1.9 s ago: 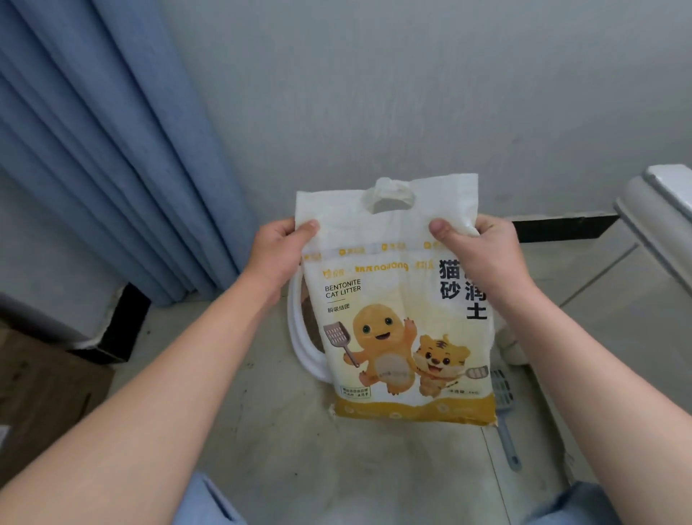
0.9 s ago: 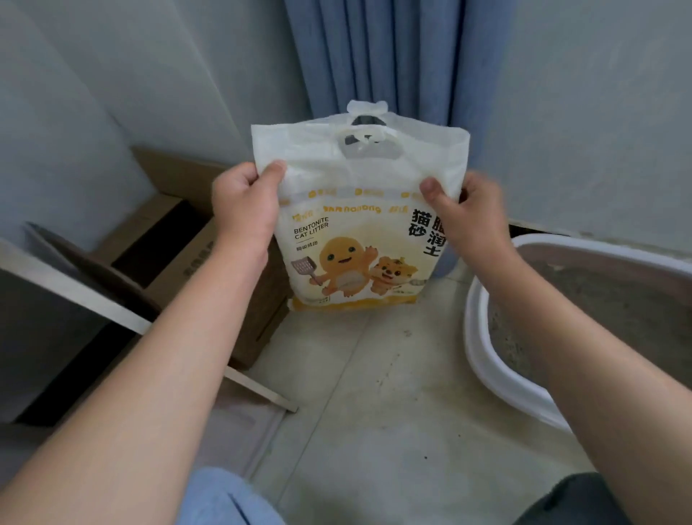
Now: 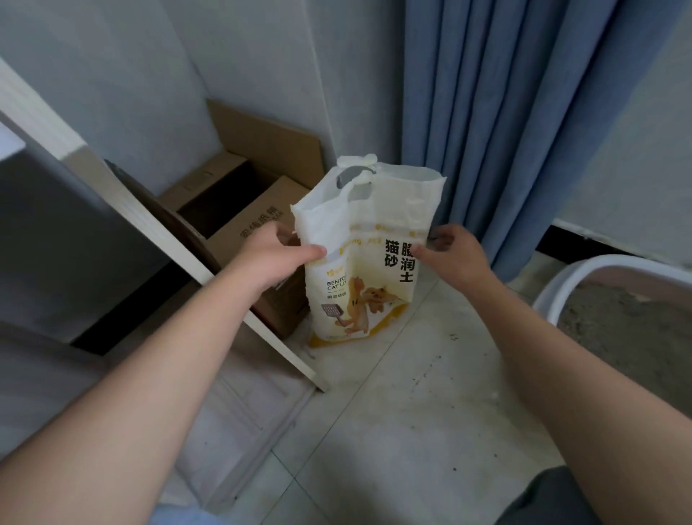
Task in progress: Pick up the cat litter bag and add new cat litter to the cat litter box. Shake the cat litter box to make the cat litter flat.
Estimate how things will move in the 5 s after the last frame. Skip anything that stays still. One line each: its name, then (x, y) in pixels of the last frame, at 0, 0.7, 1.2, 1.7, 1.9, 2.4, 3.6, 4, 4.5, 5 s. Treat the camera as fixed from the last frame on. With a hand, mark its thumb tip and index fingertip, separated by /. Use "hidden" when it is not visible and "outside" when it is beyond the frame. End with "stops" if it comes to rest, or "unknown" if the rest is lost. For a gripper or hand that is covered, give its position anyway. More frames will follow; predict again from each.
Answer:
white and yellow cat litter bag: (362, 258) (362, 258) (424, 298) stops
pink litter box with white rim: (627, 336) (627, 336) (627, 336) (627, 336) (627, 336) (627, 336) (627, 336) (627, 336) outside outside
left hand: (327, 245)/(294, 228) (331, 234)/(321, 234) (449, 210)/(446, 190) (559, 272)/(531, 278) (578, 272)/(550, 282) (614, 241)/(584, 239) (662, 362)/(629, 357) (587, 345)/(579, 331) (561, 331)/(542, 318) (549, 328)/(523, 308)
right hand: (410, 245)/(437, 231) (397, 250)/(404, 236) (466, 264)/(474, 254) (608, 290)/(618, 277) (636, 294)/(644, 290) (631, 283)/(638, 279) outside outside outside outside

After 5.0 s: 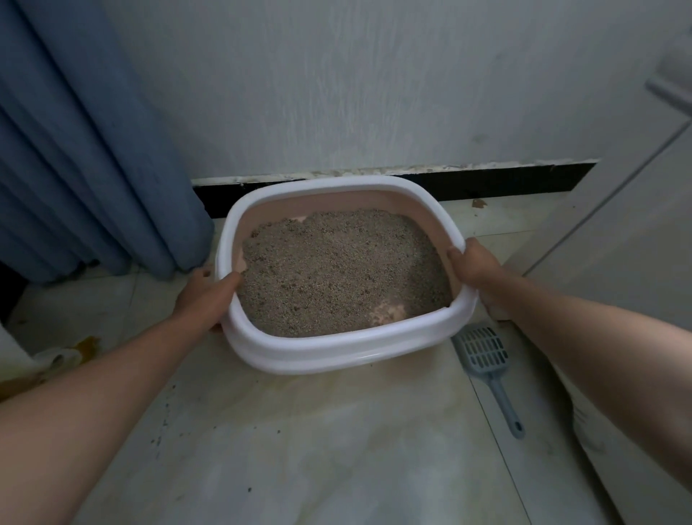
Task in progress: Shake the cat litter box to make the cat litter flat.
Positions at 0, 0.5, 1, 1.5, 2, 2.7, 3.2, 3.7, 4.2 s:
pink litter box with white rim: (346, 273) (336, 275) (334, 270) (340, 270) (319, 276) (356, 261) stops
left hand: (240, 276)/(217, 273) (220, 260)/(216, 285) (223, 243)/(216, 264) (205, 251)/(210, 271) (189, 265)/(196, 277) (244, 255)/(249, 264) (242, 255)/(248, 267) (238, 245)/(233, 271) (239, 292)/(222, 294)
right hand: (450, 245)/(461, 251) (437, 251)/(440, 269) (441, 253)/(442, 270) (448, 236)/(440, 252) (426, 255)/(425, 274) (452, 241)/(450, 256) (451, 241)/(450, 257) (457, 238)/(454, 260) (456, 266)/(464, 274)

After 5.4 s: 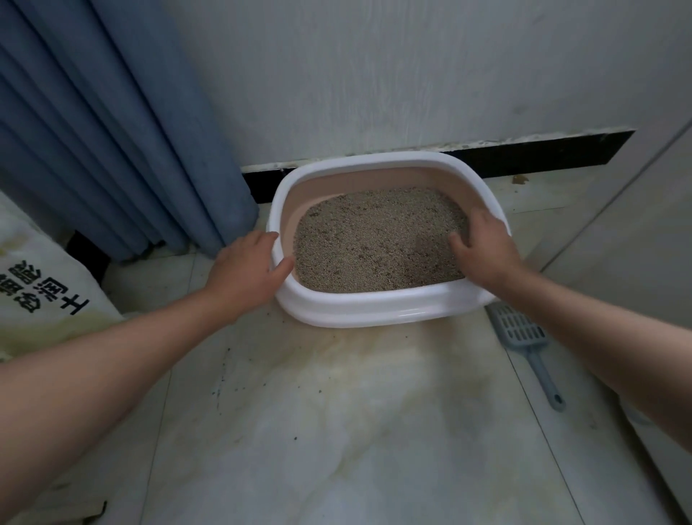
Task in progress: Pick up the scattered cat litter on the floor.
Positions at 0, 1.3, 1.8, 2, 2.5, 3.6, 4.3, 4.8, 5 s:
left hand: (292, 253)/(276, 232) (203, 273)/(197, 270) (237, 330)/(224, 329) (230, 338)/(218, 338) (181, 365)/(170, 359) (151, 338)/(189, 342) (152, 328)/(192, 327) (144, 333)/(184, 332) (149, 336)/(187, 336)
right hand: (451, 232)/(463, 218) (245, 258)/(258, 242) (260, 329)/(272, 316) (253, 351)/(263, 335) (224, 341)/(235, 318) (244, 348)/(247, 323) (221, 292)/(234, 276) (218, 347)/(224, 315) (231, 362)/(228, 333)

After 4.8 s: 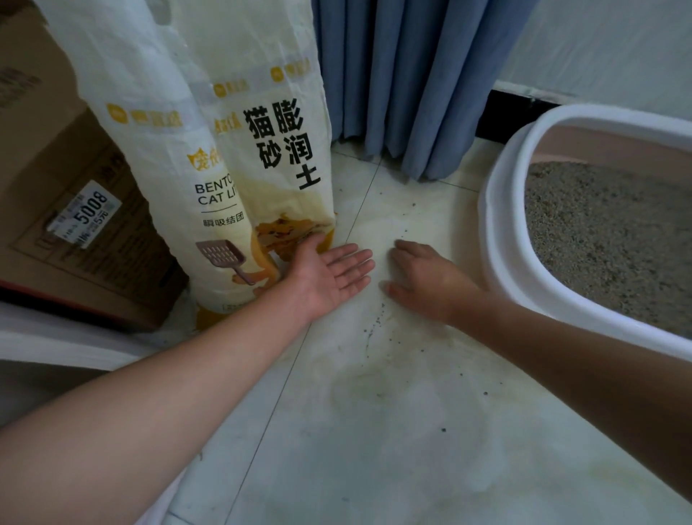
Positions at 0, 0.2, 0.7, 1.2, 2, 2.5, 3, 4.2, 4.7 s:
loose cat litter granules: (378, 316) (378, 316) (378, 316) (378, 316) (369, 297) (334, 307) (337, 295) stops
left hand: (324, 235)/(357, 251) (329, 240)/(360, 257) (323, 245)/(353, 262) (325, 259)/(354, 278) (330, 261)/(360, 284) (321, 267)/(351, 278) (324, 262)/(354, 270) (320, 255)/(353, 265) (318, 252)/(352, 262)
right hand: (385, 284)/(396, 250) (394, 307)/(396, 272) (407, 327)/(399, 299) (399, 273)/(407, 256) (378, 282)/(370, 285) (396, 263)/(389, 258) (384, 238)/(410, 203) (377, 389)/(367, 337) (386, 348)/(380, 295)

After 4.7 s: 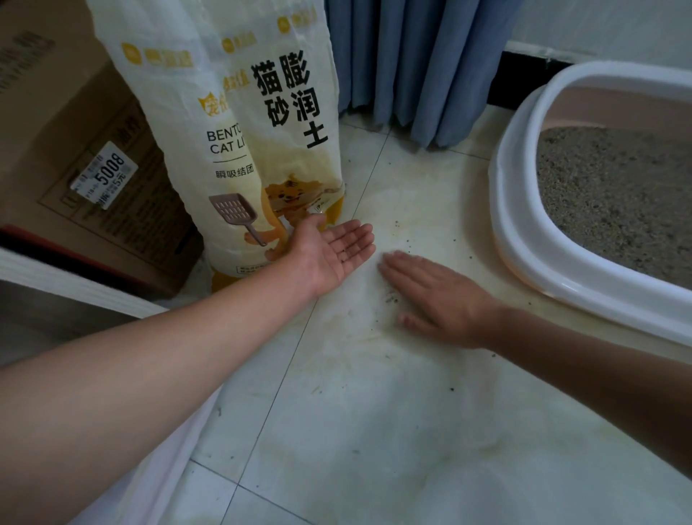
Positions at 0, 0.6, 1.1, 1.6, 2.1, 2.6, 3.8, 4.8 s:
loose cat litter granules: (344, 249) (344, 248) (342, 248) (346, 246) (345, 248) (361, 274) (339, 252) (365, 266)
left hand: (328, 218)/(361, 228) (328, 218)/(361, 228) (326, 215)/(360, 225) (328, 214)/(360, 225) (329, 216)/(362, 229) (358, 246)/(382, 257) (327, 224)/(355, 231) (352, 235)/(382, 245)
right hand: (396, 311)/(389, 261) (391, 323)/(384, 280) (378, 281)/(391, 269) (391, 281)/(410, 259) (403, 281)/(392, 279) (375, 252)/(361, 253) (385, 287)/(389, 274) (354, 243)/(375, 259)

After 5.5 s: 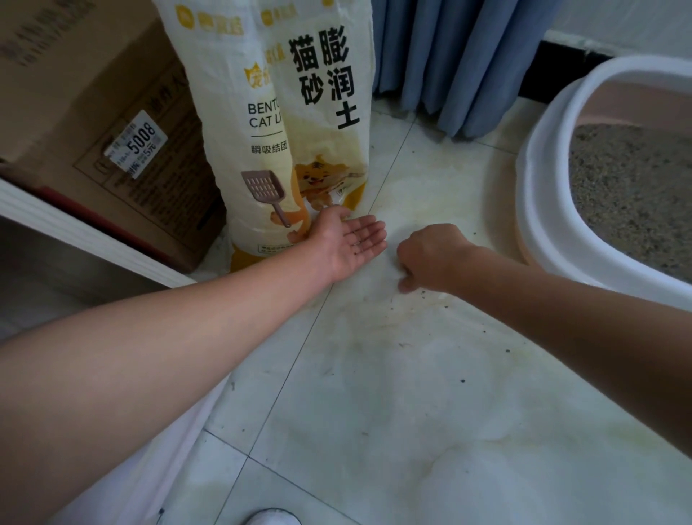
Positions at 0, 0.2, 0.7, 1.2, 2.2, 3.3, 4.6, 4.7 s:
loose cat litter granules: (358, 241) (359, 239) (357, 243) (390, 255) (364, 244) (371, 237) (362, 253) (366, 257)
left hand: (352, 217)/(376, 224) (352, 213)/(377, 221) (348, 210)/(375, 224) (382, 222)/(409, 235) (357, 217)/(382, 226) (361, 211)/(388, 221) (357, 221)/(382, 237) (362, 225)/(388, 241)
right hand: (397, 287)/(411, 264) (397, 285)/(409, 259) (406, 283)/(413, 281) (382, 234)/(396, 241) (425, 290)/(427, 287) (407, 296)/(404, 283) (400, 274)/(415, 277) (396, 262)/(420, 276)

